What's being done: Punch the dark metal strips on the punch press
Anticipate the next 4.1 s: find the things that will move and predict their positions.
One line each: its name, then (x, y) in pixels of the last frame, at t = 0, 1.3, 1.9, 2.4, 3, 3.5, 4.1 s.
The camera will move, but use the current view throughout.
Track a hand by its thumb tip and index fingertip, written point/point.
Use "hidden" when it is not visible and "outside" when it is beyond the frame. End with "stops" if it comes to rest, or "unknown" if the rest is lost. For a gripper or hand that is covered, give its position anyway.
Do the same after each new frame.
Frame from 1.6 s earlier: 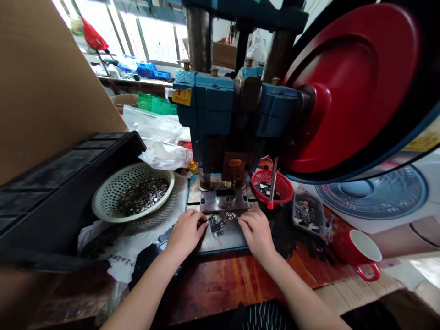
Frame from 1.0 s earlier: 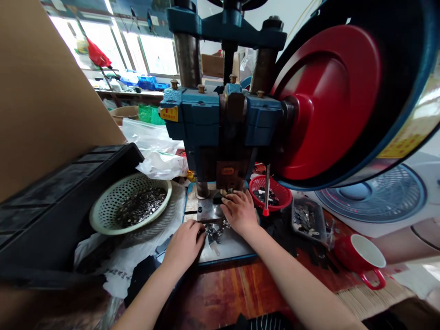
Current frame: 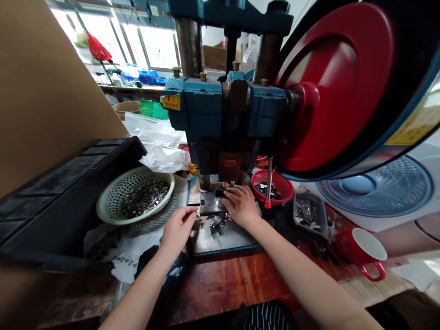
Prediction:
dark metal strip: (221, 192) (224, 191) (223, 192) (224, 192) (280, 212) hidden hidden
left hand: (196, 213)/(198, 209) (217, 189)/(218, 186) (203, 211)/(201, 203) (196, 209)/(195, 203) stops
right hand: (224, 200)/(223, 193) (235, 196)/(226, 191) (270, 202)/(259, 205) (229, 191)/(231, 189) (283, 207)/(279, 203) (299, 222)/(292, 207) (299, 218)/(295, 211)

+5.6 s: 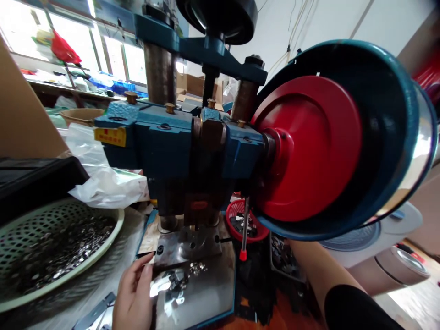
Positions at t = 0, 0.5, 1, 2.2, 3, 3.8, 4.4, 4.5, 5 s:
left hand: (150, 266)/(152, 257) (149, 266)/(151, 255) (181, 288)/(185, 274) (213, 315)/(208, 281) (212, 314)/(209, 278) (212, 314)/(210, 284) (213, 315)/(210, 283) (213, 315)/(210, 283) (197, 309)/(201, 286)

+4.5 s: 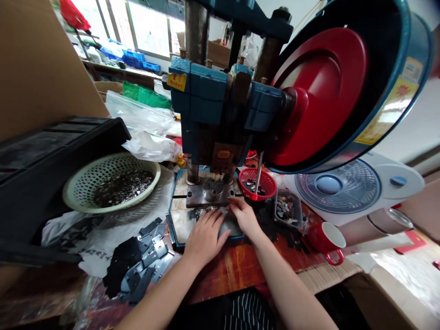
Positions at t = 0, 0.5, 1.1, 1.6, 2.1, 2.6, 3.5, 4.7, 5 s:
dark metal strip: hidden hidden (143, 235) (145, 219) (185, 215) (201, 224) (211, 185) stops
left hand: (229, 232)/(226, 216) (218, 225)/(220, 214) (149, 233)/(146, 231) (142, 223)/(141, 219) (180, 217)/(180, 209) (199, 223)/(200, 215) (209, 185)/(209, 184) (191, 219)/(190, 217) (190, 219)/(190, 216)
right hand: (231, 205)/(227, 200) (231, 209)/(225, 204) (215, 210)/(214, 211) (218, 195)/(214, 196) (218, 183)/(216, 183) (202, 226)/(197, 223) (218, 185)/(215, 183) (227, 232)/(224, 223) (230, 239)/(225, 236)

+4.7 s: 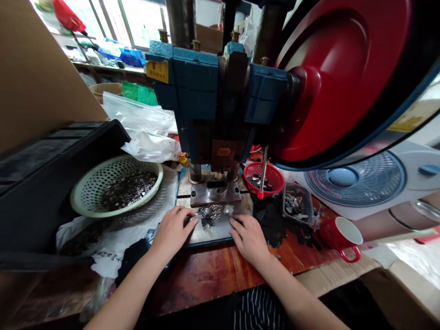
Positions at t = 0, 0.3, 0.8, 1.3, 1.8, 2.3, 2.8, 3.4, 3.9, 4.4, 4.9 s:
left hand: (196, 218)/(196, 216) (195, 219)/(195, 216) (201, 212)/(203, 210) (202, 209)/(204, 207) (204, 191)/(206, 188) (211, 181)/(213, 180) (210, 180)/(213, 180) (210, 181)/(213, 178) (210, 181)/(213, 180) (200, 183)/(200, 178) (195, 205)/(194, 199)
right hand: (234, 231)/(230, 221) (237, 238)/(232, 235) (239, 239)/(233, 237) (222, 182)/(219, 182) (216, 192)/(215, 184) (220, 191)/(218, 183) (219, 192)/(217, 182) (217, 192)/(216, 185) (218, 193)/(216, 185) (250, 188)/(241, 187) (265, 193)/(249, 194)

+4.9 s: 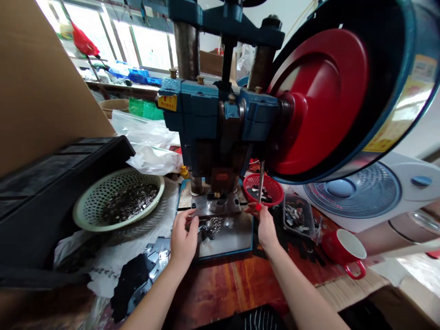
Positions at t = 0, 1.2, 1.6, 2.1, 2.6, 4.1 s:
dark metal strip: hidden (160, 256) (160, 256) (159, 254) (183, 232) (209, 233)
left hand: (196, 217)/(195, 211) (168, 258)/(165, 247) (169, 257)/(165, 246) (167, 252)/(163, 248) (173, 232)/(173, 224) (202, 241)/(201, 224)
right hand: (265, 205)/(249, 206) (258, 191)/(257, 189) (220, 233)/(218, 232) (220, 198)/(218, 199) (224, 208)/(221, 200) (217, 238)/(212, 228)

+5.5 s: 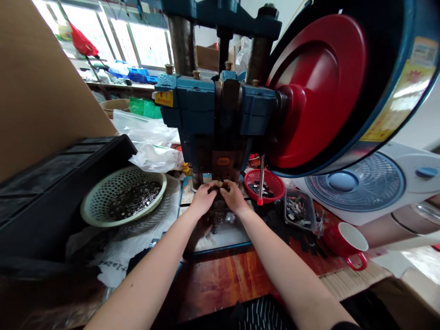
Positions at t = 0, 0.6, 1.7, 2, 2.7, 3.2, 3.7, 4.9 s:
left hand: (216, 190)/(221, 186) (213, 188)/(214, 181) (211, 252)/(218, 246) (214, 238)/(220, 231) (211, 232)/(215, 228) (211, 232)/(215, 228) (211, 232)/(215, 226) (213, 188)/(215, 189)
right hand: (223, 189)/(219, 186) (226, 188)/(224, 185) (237, 244)/(234, 232) (237, 249)/(232, 247) (225, 193)/(222, 193) (222, 198)/(218, 197) (223, 194)/(220, 193) (224, 196)/(220, 192)

